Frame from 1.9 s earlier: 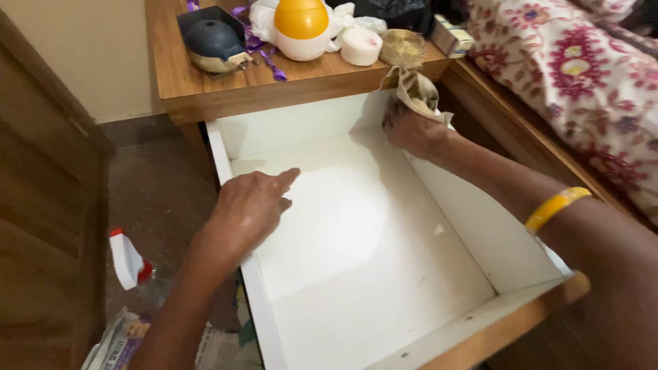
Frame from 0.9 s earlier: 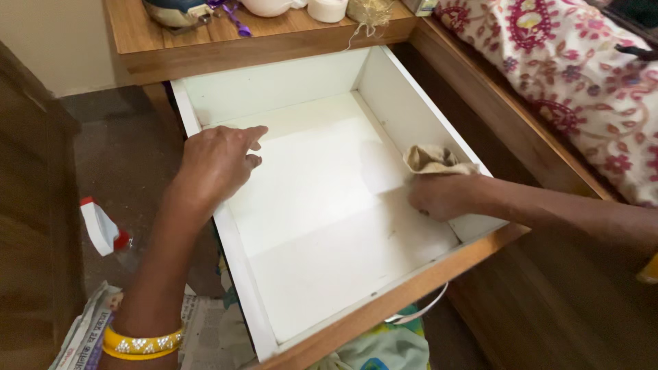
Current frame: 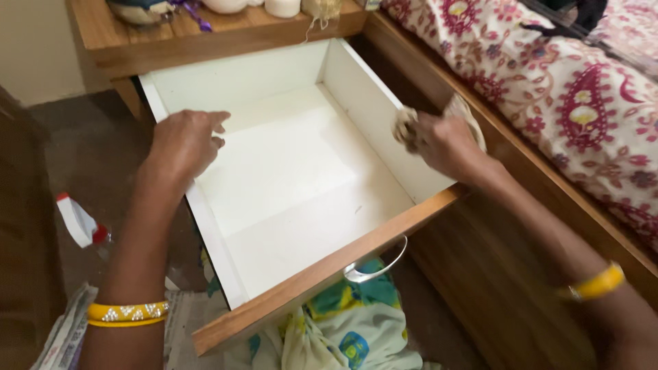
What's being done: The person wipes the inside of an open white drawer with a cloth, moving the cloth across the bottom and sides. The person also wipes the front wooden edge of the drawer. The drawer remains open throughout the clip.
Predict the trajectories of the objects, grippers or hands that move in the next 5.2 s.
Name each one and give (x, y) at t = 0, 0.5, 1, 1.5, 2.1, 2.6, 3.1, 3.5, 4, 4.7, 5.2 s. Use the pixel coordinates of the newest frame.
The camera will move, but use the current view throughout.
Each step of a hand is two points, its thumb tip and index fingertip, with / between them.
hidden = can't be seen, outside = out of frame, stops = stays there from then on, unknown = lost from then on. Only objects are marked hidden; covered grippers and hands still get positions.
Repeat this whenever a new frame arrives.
beige cloth: (437, 123) (387, 66) (387, 78) (396, 90) (380, 77) (279, 88) (281, 81) (308, 80) (194, 99) (306, 94) (259, 135)
left hand: (219, 140)/(228, 116) (223, 143)/(227, 115) (218, 144)/(224, 118) (219, 146)/(225, 119) (220, 144)/(226, 118) (224, 145)/(227, 122) (229, 145)/(230, 137) (230, 145)/(232, 138) (234, 143)/(232, 148) (231, 142)/(230, 144) (231, 139)/(232, 137)
right hand: (411, 142)/(415, 135) (361, 82)/(371, 78) (364, 97)/(371, 92) (369, 99)/(376, 97) (357, 85)/(362, 83) (272, 108)/(249, 99) (278, 104)/(255, 88) (306, 93)/(307, 76) (203, 105)/(191, 82) (314, 88)/(321, 86) (256, 122)/(261, 118)

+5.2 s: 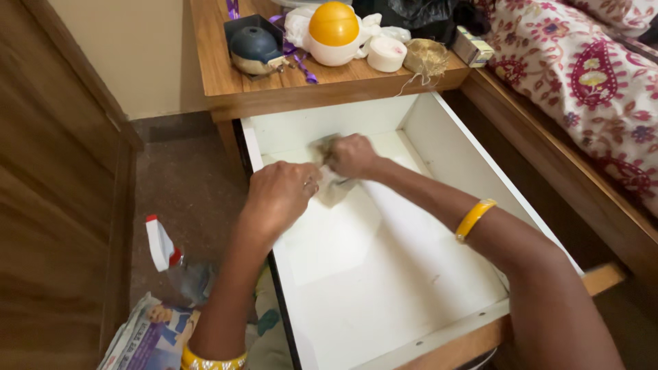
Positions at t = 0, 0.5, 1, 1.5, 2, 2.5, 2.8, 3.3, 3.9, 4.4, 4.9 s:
beige cloth: (331, 173) (393, 193) (354, 197) (330, 163) (401, 168) (433, 224) (459, 261) (396, 182) (347, 226) (348, 230) (322, 182)
left hand: (315, 186)/(315, 182) (314, 178)/(317, 170) (313, 183)/(292, 129) (313, 188)/(304, 137) (314, 193)/(310, 157) (312, 190)/(316, 160) (315, 190)/(315, 161) (312, 191)/(312, 160) (308, 187)/(313, 162) (308, 182)/(315, 153) (284, 180)/(305, 141)
right hand: (331, 160)/(336, 156) (381, 164)/(387, 164) (326, 219)/(320, 207) (298, 183)/(290, 167) (389, 144)/(389, 144) (418, 204)/(424, 200) (441, 228)/(440, 224) (376, 151)/(380, 156) (323, 234)/(299, 226) (329, 247)/(311, 240) (272, 195)/(270, 177)

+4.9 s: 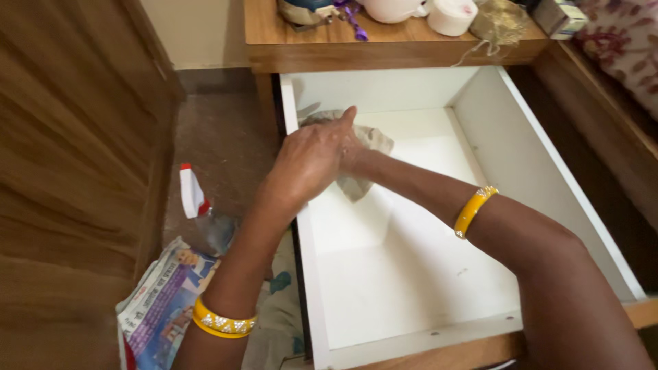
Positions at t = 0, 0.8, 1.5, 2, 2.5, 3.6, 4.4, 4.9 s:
beige cloth: (358, 154) (370, 189) (416, 154) (484, 222) (472, 304) (419, 290) (472, 239) (413, 237)
left hand: (322, 146)/(348, 107) (310, 144)/(323, 81) (330, 152)/(351, 109) (337, 154)/(352, 117) (346, 158)/(351, 121) (340, 161)/(351, 127) (342, 164)/(354, 131) (350, 165)/(358, 129)
right hand: (306, 161)/(305, 143) (331, 200)/(312, 198) (400, 136)/(403, 136) (470, 190)/(472, 185) (446, 293)/(452, 284) (399, 277)/(406, 273) (465, 254)/(452, 232) (394, 227)/(390, 221)

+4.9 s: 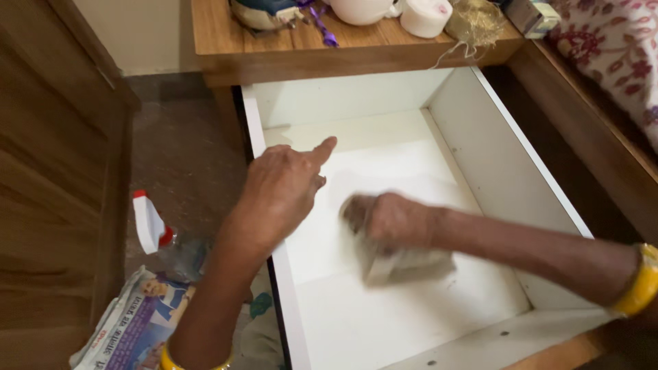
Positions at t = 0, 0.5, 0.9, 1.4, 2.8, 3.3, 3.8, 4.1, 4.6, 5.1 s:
beige cloth: (396, 250) (410, 150) (343, 203) (349, 221) (365, 316) (413, 156) (479, 259) (443, 246) (401, 228) (391, 137)
left hand: (324, 180)/(332, 139) (330, 166)/(317, 92) (324, 164)/(312, 105) (322, 158)/(311, 95) (315, 163)/(315, 112) (318, 164)/(323, 115) (320, 161)/(324, 116) (321, 152)/(327, 120) (394, 213)/(392, 150) (402, 110)/(400, 97)
right hand: (376, 239)/(372, 234) (367, 136)/(370, 131) (310, 236)/(293, 232) (310, 212)/(295, 205) (343, 284)/(343, 281) (407, 129)/(411, 129) (451, 233)/(447, 228) (445, 218)/(417, 210) (431, 188)/(421, 172) (544, 171)/(543, 158)

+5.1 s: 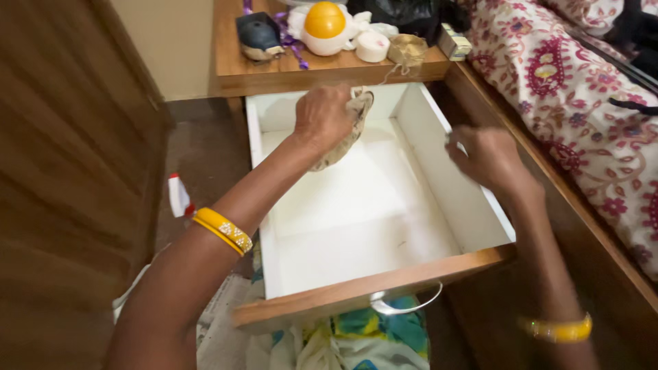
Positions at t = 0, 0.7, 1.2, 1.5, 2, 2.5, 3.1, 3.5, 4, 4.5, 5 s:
beige cloth: (343, 128) (364, 163) (363, 155) (396, 202) (377, 157) (400, 205) (388, 230) (347, 239) (404, 209) (332, 226) (364, 156)
left hand: (348, 110)/(347, 101) (388, 190)/(402, 153) (388, 161)/(399, 144) (418, 227)/(435, 220) (395, 168)/(412, 152) (419, 223)/(436, 203) (412, 280)/(430, 266) (361, 275)/(385, 268) (424, 226)/(436, 224) (347, 246)/(367, 234) (385, 163)/(384, 156)
right hand: (450, 147)/(452, 140) (479, 193)/(483, 194) (478, 194)/(490, 201) (484, 194)/(497, 203) (484, 194)/(495, 202) (484, 195)/(498, 203) (487, 195)/(497, 203) (488, 195)/(495, 190) (481, 232)/(468, 227) (482, 232)/(472, 247) (482, 231)/(474, 246)

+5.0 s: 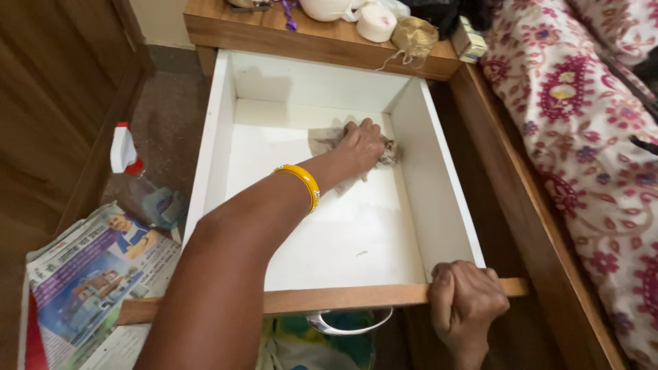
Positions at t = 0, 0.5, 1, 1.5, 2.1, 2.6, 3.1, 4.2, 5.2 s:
beige cloth: (350, 149) (356, 207) (345, 117) (371, 202) (351, 117) (344, 158) (353, 200) (304, 170) (288, 136)
left hand: (371, 161)/(372, 153) (368, 223)/(395, 214) (371, 133)/(375, 128) (388, 233)/(398, 224) (378, 132)/(377, 130) (367, 168)/(367, 166) (381, 187)/(379, 160) (270, 122)/(281, 98) (262, 118)/(265, 54)
right hand: (450, 265)/(438, 279) (449, 268)/(437, 281) (451, 269)/(438, 277) (453, 276)/(444, 287) (456, 265)/(437, 280) (460, 271)/(447, 280) (457, 266)/(444, 280) (290, 191)/(283, 164) (248, 144)/(239, 122)

